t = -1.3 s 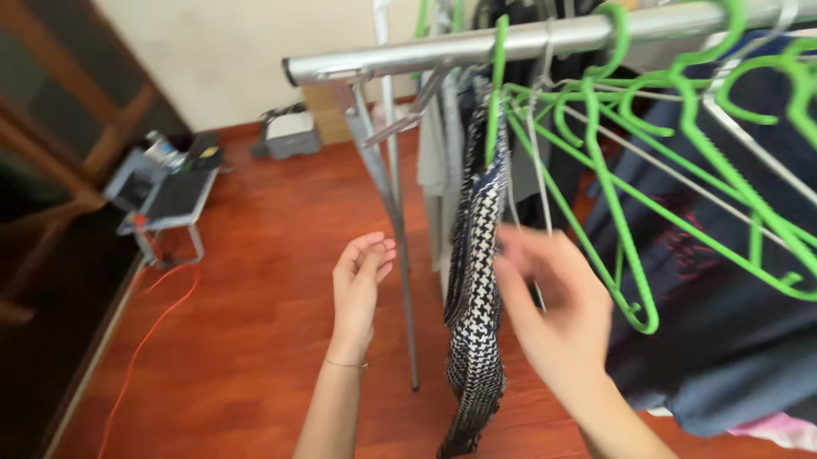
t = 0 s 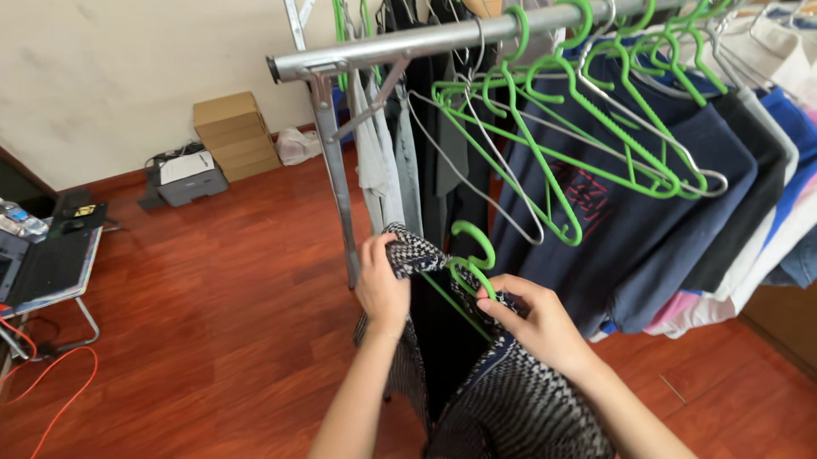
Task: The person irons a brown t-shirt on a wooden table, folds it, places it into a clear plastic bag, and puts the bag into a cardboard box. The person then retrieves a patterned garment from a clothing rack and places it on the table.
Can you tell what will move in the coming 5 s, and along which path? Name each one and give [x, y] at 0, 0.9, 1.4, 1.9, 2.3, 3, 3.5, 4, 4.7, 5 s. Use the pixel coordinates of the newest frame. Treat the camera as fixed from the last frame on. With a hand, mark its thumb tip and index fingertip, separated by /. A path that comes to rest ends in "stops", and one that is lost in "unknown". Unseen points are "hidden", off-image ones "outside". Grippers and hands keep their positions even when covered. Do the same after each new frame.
black and white houndstooth jacket: [472, 363] [412, 350] [401, 368] [353, 343] [340, 337] [429, 376] [607, 381] outside outside outside
green plastic hanger: [467, 287] [467, 321] [425, 256] [461, 210] [455, 122] [442, 165] [442, 165] hidden hidden hidden
left hand: [398, 277]/[393, 238] [331, 311]/[334, 301] [393, 296]/[397, 296] [349, 261]/[336, 250] [340, 247]/[330, 236] [431, 314]/[427, 296] [570, 305]/[565, 283] [771, 347]/[749, 340] outside outside
right hand: [482, 299]/[475, 292] [504, 299]/[496, 300] [472, 254]/[469, 271] [455, 168]/[460, 174] [447, 95]/[452, 100] [492, 361]/[487, 327] [692, 396]/[697, 396] outside outside outside

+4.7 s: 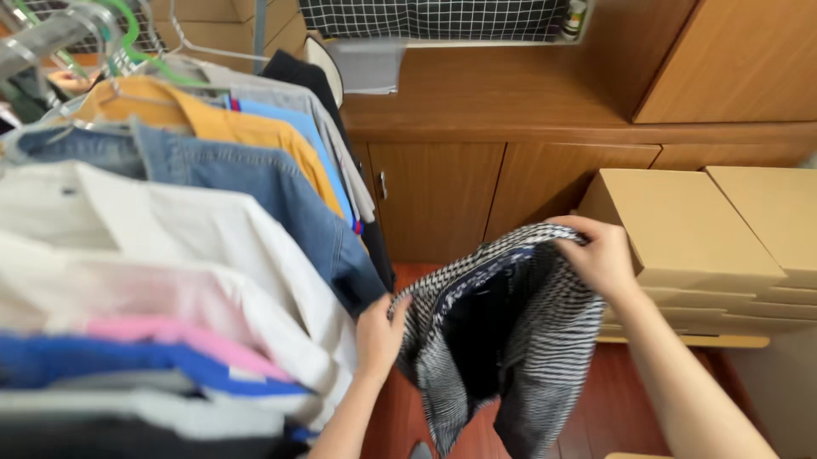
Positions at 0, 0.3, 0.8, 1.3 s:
black and white houndstooth jacket: [498, 325] [487, 256] [483, 181] [488, 97]
left hand: [406, 297]/[397, 310] [420, 200]/[396, 224] [439, 132]/[410, 136] [446, 67]/[421, 69]
right hand: [553, 239]/[550, 221] [563, 217]/[575, 219] [550, 144]/[567, 147] [534, 70]/[544, 70]

